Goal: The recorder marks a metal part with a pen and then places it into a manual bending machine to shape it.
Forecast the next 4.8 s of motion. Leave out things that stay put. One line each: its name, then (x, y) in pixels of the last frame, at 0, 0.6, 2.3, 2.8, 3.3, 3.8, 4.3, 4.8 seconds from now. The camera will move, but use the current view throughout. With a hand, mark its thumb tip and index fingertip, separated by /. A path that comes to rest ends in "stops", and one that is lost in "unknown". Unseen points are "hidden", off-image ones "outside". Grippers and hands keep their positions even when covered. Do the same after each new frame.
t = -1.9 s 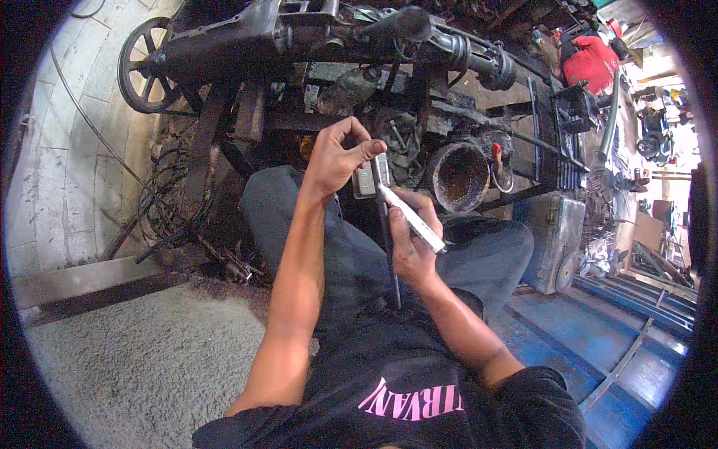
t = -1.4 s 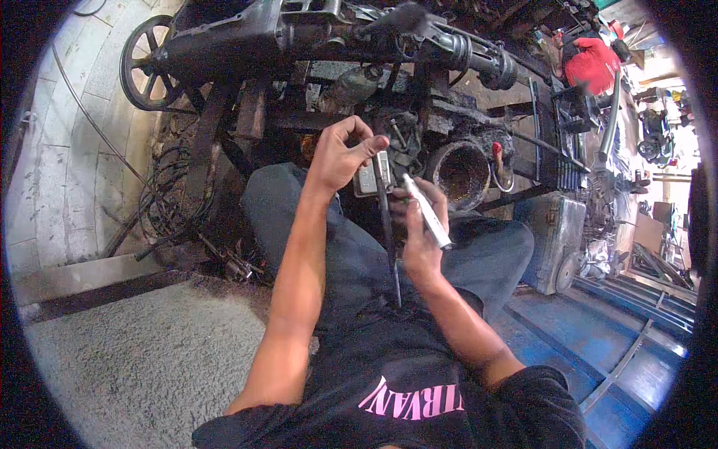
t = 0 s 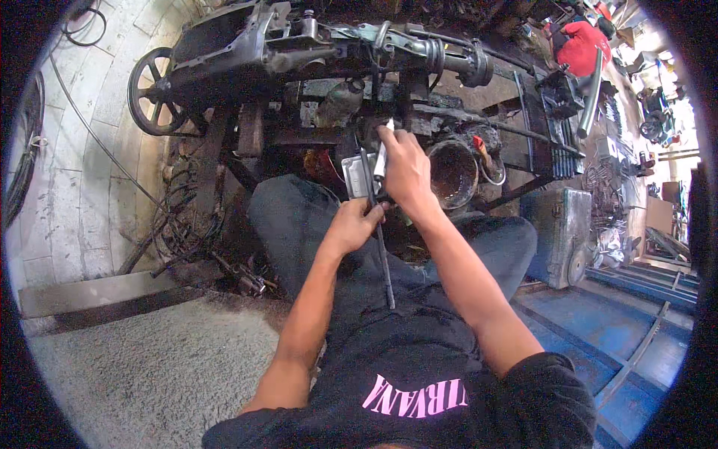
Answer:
white marker pen: (383, 155) (401, 171) (400, 167) (405, 169) (418, 194) (412, 199) (405, 200) (409, 209)
left hand: (384, 206)/(375, 214) (349, 152)/(350, 150) (374, 155)/(374, 144) (374, 154)/(374, 146) (371, 149)/(373, 146) stops
right hand: (390, 155)/(384, 131) (388, 162)/(394, 148) (383, 159)/(393, 141) (386, 160)/(393, 143) (401, 183)/(397, 172) (392, 190)/(391, 182) (387, 191)/(386, 184) (391, 197)/(394, 184)

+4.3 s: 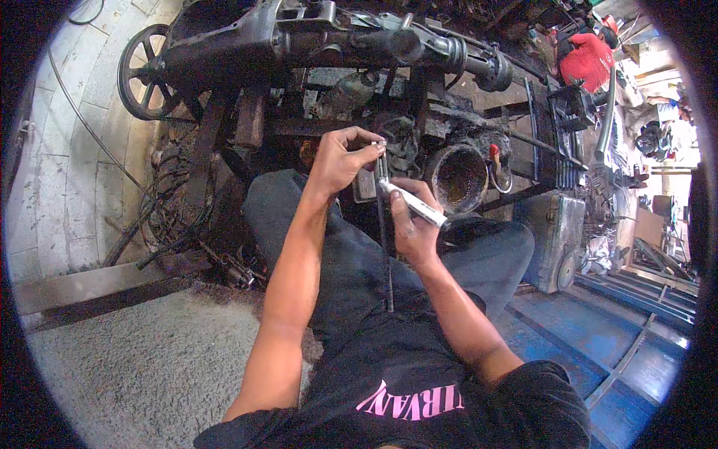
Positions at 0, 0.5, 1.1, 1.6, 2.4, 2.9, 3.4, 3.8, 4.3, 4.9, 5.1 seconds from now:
white marker pen: (414, 203) (418, 213) (414, 212) (410, 226) (416, 227) (413, 200) (427, 199) (411, 219) (417, 216) (411, 219) (408, 222)
short silver metal pin: (384, 164) (385, 166) (385, 165) (388, 164) (387, 162) (375, 167) (367, 172) stops
left hand: (381, 147)/(381, 143) (380, 147)/(382, 143) (379, 148)/(383, 140) (382, 139)/(386, 135) (380, 149)/(385, 154) (371, 151)/(373, 159) (363, 149)/(367, 159) (368, 150)/(366, 161) (368, 148)/(371, 159) (368, 152)/(377, 157) (370, 153)/(374, 154)
right hand: (396, 193)/(395, 185) (400, 199)/(403, 186) (396, 200)/(398, 188) (389, 217)/(394, 197) (400, 216)/(403, 195) (405, 188)/(414, 186) (413, 191)/(418, 190) (395, 210)/(401, 201) (400, 207)/(405, 197) (398, 210)/(402, 202) (394, 213)/(399, 203)

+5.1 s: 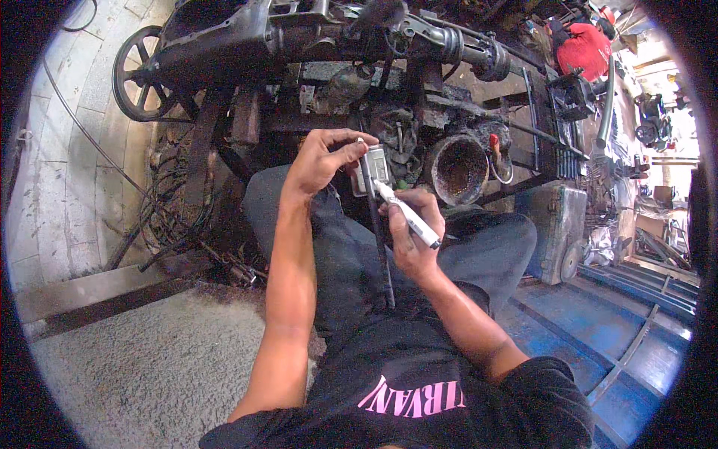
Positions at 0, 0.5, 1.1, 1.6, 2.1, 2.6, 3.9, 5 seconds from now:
left hand: (367, 146)/(372, 147) (367, 146)/(370, 143) (366, 146)/(373, 142) (365, 148)/(375, 140) (363, 148)/(377, 137) (360, 147)/(376, 135) (362, 151)/(366, 131) (360, 150)/(365, 133)

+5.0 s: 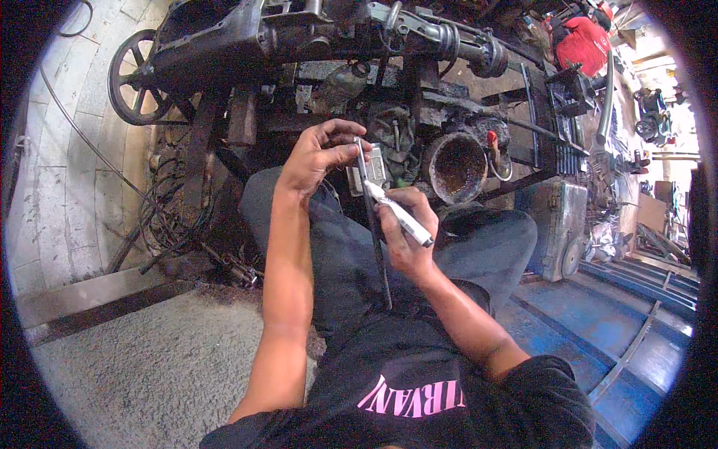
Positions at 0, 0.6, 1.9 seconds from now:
white marker pen: (401, 216) (399, 216) (399, 231)
left hand: (357, 149)/(361, 132) (360, 149)/(360, 132) (374, 139)/(364, 136)
right hand: (385, 207)/(391, 196) (385, 207)/(391, 196) (379, 230)/(383, 207)

